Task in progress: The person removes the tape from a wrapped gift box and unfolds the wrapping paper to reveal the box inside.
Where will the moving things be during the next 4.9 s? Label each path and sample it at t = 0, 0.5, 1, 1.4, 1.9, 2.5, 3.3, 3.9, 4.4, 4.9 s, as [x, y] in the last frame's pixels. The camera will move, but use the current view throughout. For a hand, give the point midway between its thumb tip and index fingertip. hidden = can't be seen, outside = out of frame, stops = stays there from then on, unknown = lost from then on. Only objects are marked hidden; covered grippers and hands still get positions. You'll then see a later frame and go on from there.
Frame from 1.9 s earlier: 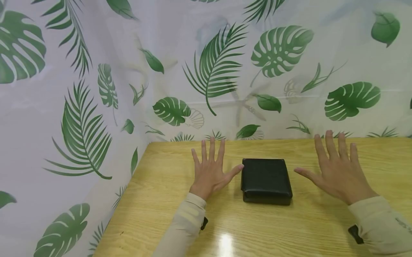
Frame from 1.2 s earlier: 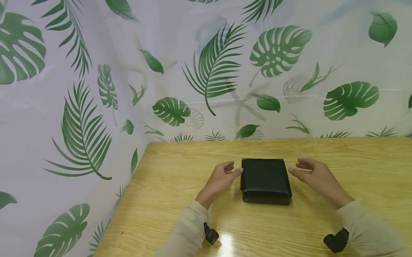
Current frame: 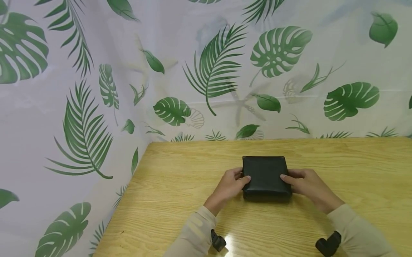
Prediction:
black paper-wrapped gift box: [266, 178] [266, 168] [266, 163] [267, 160] [269, 164] [267, 169] [267, 176] stops
left hand: [253, 167] [251, 160] [250, 157] [250, 158] [251, 165] [253, 166] [254, 180] [252, 169] [269, 171] [268, 172]
right hand: [282, 169] [285, 160] [291, 156] [293, 157] [296, 158] [289, 166] [288, 178] [294, 168] [285, 166] [285, 166]

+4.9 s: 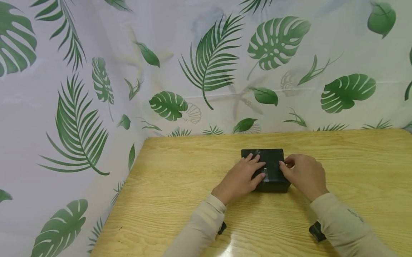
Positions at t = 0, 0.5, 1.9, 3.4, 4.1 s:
right hand: [282, 160] [282, 161] [288, 161] [302, 163] [301, 168]

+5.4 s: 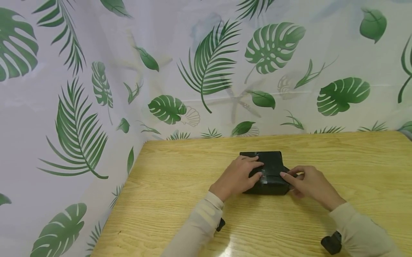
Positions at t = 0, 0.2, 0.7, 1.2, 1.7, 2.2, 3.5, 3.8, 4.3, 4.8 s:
left hand: [264, 165] [262, 160] [257, 158] [256, 161] [254, 163] [256, 167] [261, 167] [261, 167] unknown
right hand: [283, 171] [283, 171] [285, 170] [287, 167] [283, 163] [280, 162] [271, 161] stops

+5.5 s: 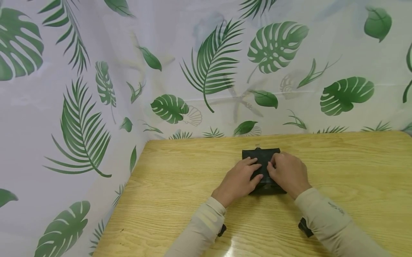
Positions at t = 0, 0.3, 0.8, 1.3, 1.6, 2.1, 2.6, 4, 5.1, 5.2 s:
right hand: [272, 163] [273, 161] [277, 159] [282, 158] [286, 159] [288, 159] [294, 159] stops

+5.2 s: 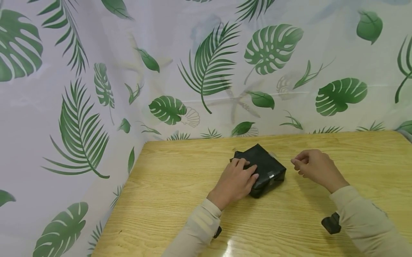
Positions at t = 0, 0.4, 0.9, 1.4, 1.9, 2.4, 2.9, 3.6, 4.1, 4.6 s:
right hand: [291, 159] [291, 159] [288, 159] [278, 159] [272, 163] [273, 160] [273, 163] [277, 162] [280, 161] [282, 162]

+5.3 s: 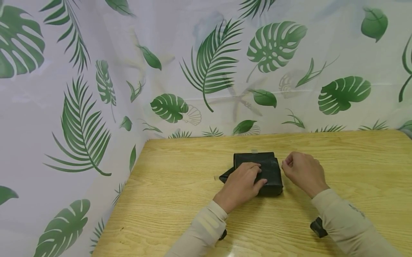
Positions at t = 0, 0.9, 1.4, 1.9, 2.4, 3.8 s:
left hand: [265, 171] [265, 172] [265, 172] [265, 172] [264, 170] [238, 176]
right hand: [285, 161] [287, 161] [289, 161] [290, 160] [295, 160] [284, 174]

